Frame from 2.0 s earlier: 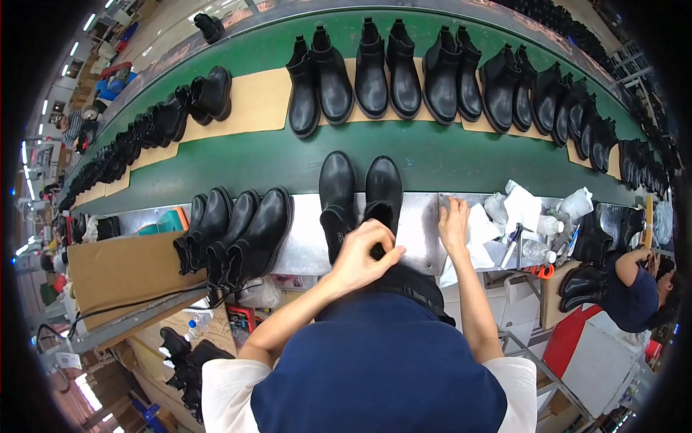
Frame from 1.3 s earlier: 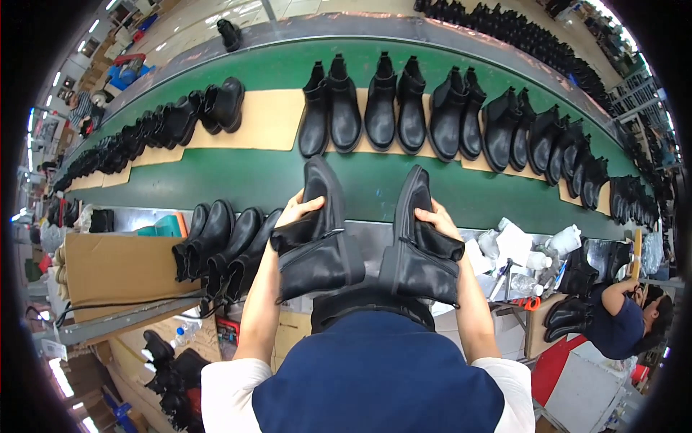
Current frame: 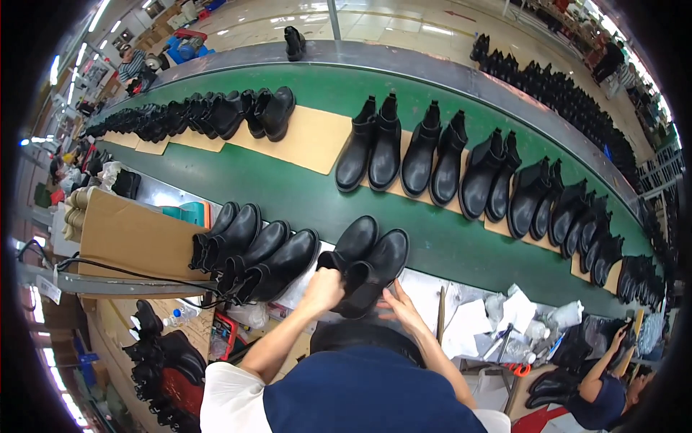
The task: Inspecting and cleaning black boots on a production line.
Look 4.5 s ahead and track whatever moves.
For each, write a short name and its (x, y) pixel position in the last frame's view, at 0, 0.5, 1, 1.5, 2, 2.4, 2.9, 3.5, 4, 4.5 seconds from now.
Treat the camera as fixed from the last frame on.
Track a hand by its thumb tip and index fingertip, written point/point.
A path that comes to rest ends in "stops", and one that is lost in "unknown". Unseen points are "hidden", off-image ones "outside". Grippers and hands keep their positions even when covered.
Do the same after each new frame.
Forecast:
black ankle boot: (348, 249) (286, 102) (294, 114) stops
black ankle boot: (374, 273) (317, 114) stops
black ankle boot: (385, 145) (385, 145) (394, 149) (387, 152) (380, 267) (358, 262) (364, 271) (396, 278) (369, 234) (367, 251)
black ankle boot: (356, 147) (356, 147) (363, 150) (362, 152) (403, 280) (382, 282) (398, 279) (430, 261) (398, 260) (444, 274)
left hand: (341, 286)/(336, 286) (286, 118)/(283, 117) (380, 119)/(363, 120) (353, 126)/(343, 127) (367, 299)/(371, 296) (326, 267)/(331, 270) (343, 257)/(350, 263) (352, 247)/(371, 257) (361, 238)/(393, 245) (388, 274)/(394, 250)
right hand: (384, 291)/(395, 281) (410, 291)/(409, 286) (433, 322)/(451, 309) (438, 328)/(447, 311) (425, 261)/(439, 252) (394, 276)/(407, 272) (408, 271)/(411, 271) (449, 268)/(420, 268) (438, 265)/(438, 251) (464, 260)/(437, 256)

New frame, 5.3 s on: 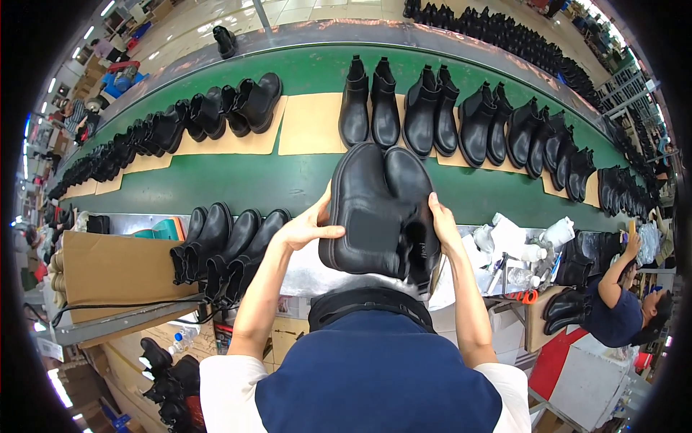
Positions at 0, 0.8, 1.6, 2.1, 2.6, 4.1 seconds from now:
black ankle boot: (362, 211) (342, 235) (329, 235) (314, 225) (328, 233) (358, 191)
black ankle boot: (413, 211) (395, 232) (417, 231) (459, 226) (404, 235) (397, 205)
left hand: (348, 236)/(342, 183) (319, 240)/(333, 236) (337, 200)/(327, 185) (323, 191)/(349, 171) (348, 203)/(324, 176) (336, 207)/(355, 203)
right hand: (432, 195)/(422, 206) (422, 238)/(409, 233) (407, 207)/(408, 198) (461, 192)/(415, 174) (396, 208)/(410, 195) (414, 229)/(409, 220)

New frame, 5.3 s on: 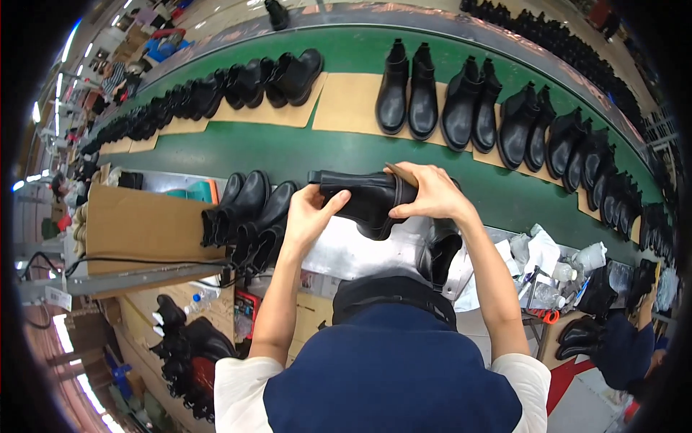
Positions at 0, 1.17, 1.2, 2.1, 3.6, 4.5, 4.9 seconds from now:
black ankle boot: (362, 199) (342, 189) (342, 188) (350, 191) (361, 186) (370, 184) (370, 185)
thin pointed stick tool: (401, 174) (359, 189) (358, 187) (365, 185) (376, 179) (384, 175) (387, 169)
left hand: (344, 197)/(337, 186) (317, 181)/(335, 178) (317, 181)/(334, 178) (325, 182)/(343, 181) (337, 167)/(353, 170) (350, 156)/(365, 164) (348, 155)/(364, 164)
right hand: (396, 214)/(392, 173) (363, 191)/(370, 201) (363, 192)/(369, 202) (371, 183)/(377, 201) (381, 182)/(394, 195) (389, 177)/(405, 185) (393, 175)/(405, 186)

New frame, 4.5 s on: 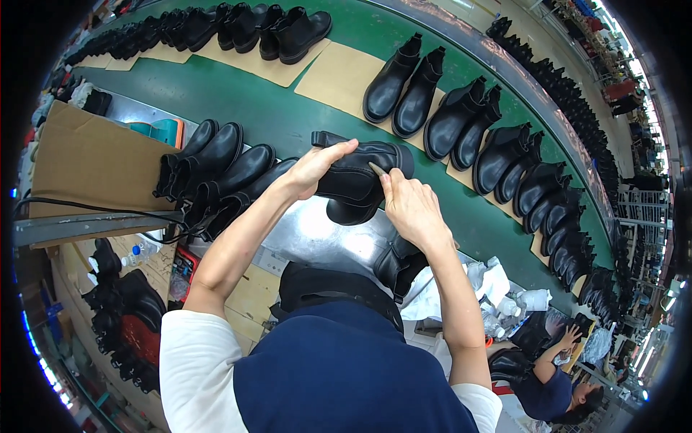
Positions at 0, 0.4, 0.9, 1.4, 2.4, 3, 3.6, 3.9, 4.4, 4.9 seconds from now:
black ankle boot: (361, 176) (361, 177) (360, 175) (361, 174) (355, 172) (353, 171) (352, 170) (347, 167) (353, 214) (348, 200)
black ankle boot: (405, 254) (405, 254) (405, 254) (405, 254) (405, 254) (405, 254) (405, 254) (405, 254) (405, 254) (380, 220)
thin pointed stick tool: (378, 171) (385, 169) (386, 174) (382, 164) (380, 169) (391, 164) (383, 162) (451, 202) (442, 253) (435, 261)
left hand: (352, 141)/(362, 153) (351, 140)/(361, 153) (351, 140)/(360, 150) (352, 140)/(361, 152) (347, 136)/(356, 148) (347, 132)/(356, 144) (344, 131)/(354, 143) (341, 126)/(349, 142) (327, 287)/(332, 250) (347, 217)/(345, 208)
right hand: (386, 177)/(397, 188) (391, 176)/(396, 190) (391, 179)/(397, 189) (389, 169)/(397, 185) (379, 176)/(389, 184) (388, 171)/(392, 180) (378, 170)/(388, 178) (439, 214)/(439, 212) (420, 246)/(429, 237) (396, 238)/(401, 225)

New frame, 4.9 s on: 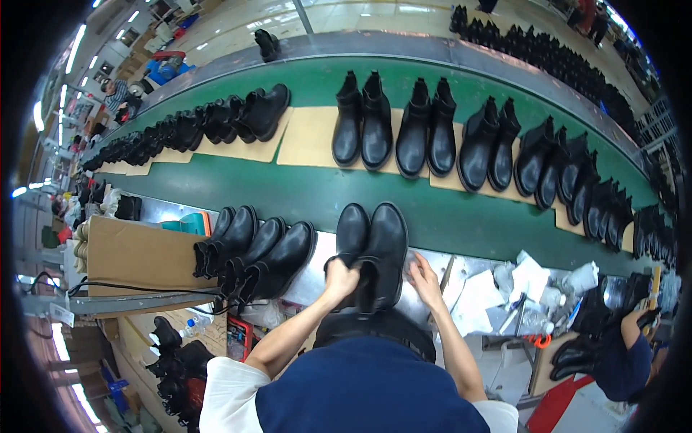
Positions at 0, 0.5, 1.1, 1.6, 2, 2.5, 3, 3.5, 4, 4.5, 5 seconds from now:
black ankle boot: (349, 247) (286, 116) stops
black ankle boot: (383, 255) (315, 116) (309, 113) stops
black ankle boot: (376, 122) (376, 122) (367, 129) (375, 156) (358, 262) (392, 262) (377, 222) (379, 221) (357, 241) (379, 239) (378, 191)
black ankle boot: (347, 121) (347, 121) (342, 126) (386, 197) (402, 268) (421, 245) (399, 244) (428, 233) (444, 248) (429, 239) (420, 195)
thin pointed stick tool: (447, 276) (447, 276) (468, 273) (481, 272) (468, 288) stops
left hand: (357, 261)/(354, 254) (296, 116)/(286, 117) (361, 102)/(355, 101) (359, 191)/(362, 187) (342, 272)/(339, 264) (341, 241)/(362, 250) (358, 227)/(397, 239) (352, 213)/(376, 214) (370, 232)/(379, 221) (357, 254)/(361, 206) (350, 201)/(375, 210)
right hand: (411, 267)/(416, 253) (449, 287)/(453, 279) (454, 306)/(471, 290) (466, 281)/(483, 267) (410, 257)/(424, 248) (429, 258)/(407, 260) (454, 229)/(437, 224) (455, 235)/(450, 217) (458, 222)/(433, 222) (448, 230)/(439, 232) (443, 213)/(426, 217)

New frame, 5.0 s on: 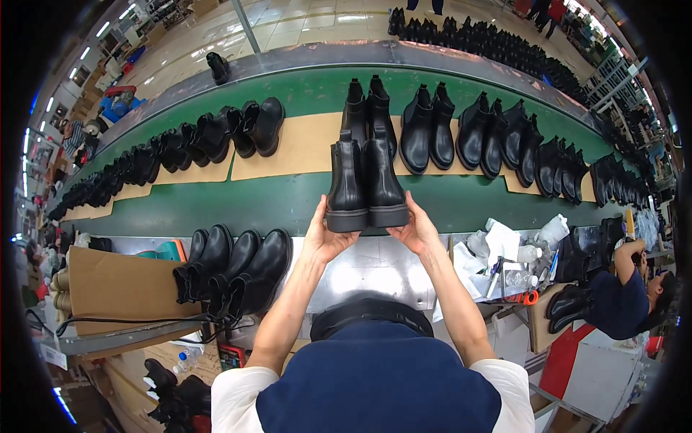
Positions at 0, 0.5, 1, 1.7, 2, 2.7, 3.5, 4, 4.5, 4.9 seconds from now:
black ankle boot: (346, 184) (330, 259) (327, 259) (333, 253) (329, 258) (306, 246) (329, 205) (350, 216) (319, 249) (335, 242)
black ankle boot: (385, 182) (391, 257) (403, 257) (413, 251) (418, 256) (370, 227) (389, 201) (403, 247) (401, 255) (401, 255)
left hand: (321, 198)/(345, 203) (321, 256)/(318, 257) (335, 237)/(311, 209) (328, 213)/(351, 211) (328, 222)/(355, 223) (302, 235)/(311, 229) (303, 209)/(310, 211) (330, 220)/(340, 221) (304, 256)/(311, 252) (348, 279)/(350, 280)
right hand: (409, 194)/(394, 201) (410, 250)/(407, 248) (387, 244)/(403, 209) (403, 229)/(391, 224) (419, 227)/(403, 226) (389, 226)/(382, 222) (411, 202)/(403, 207) (422, 244)/(411, 244) (441, 261)/(448, 255) (426, 263)/(424, 269)

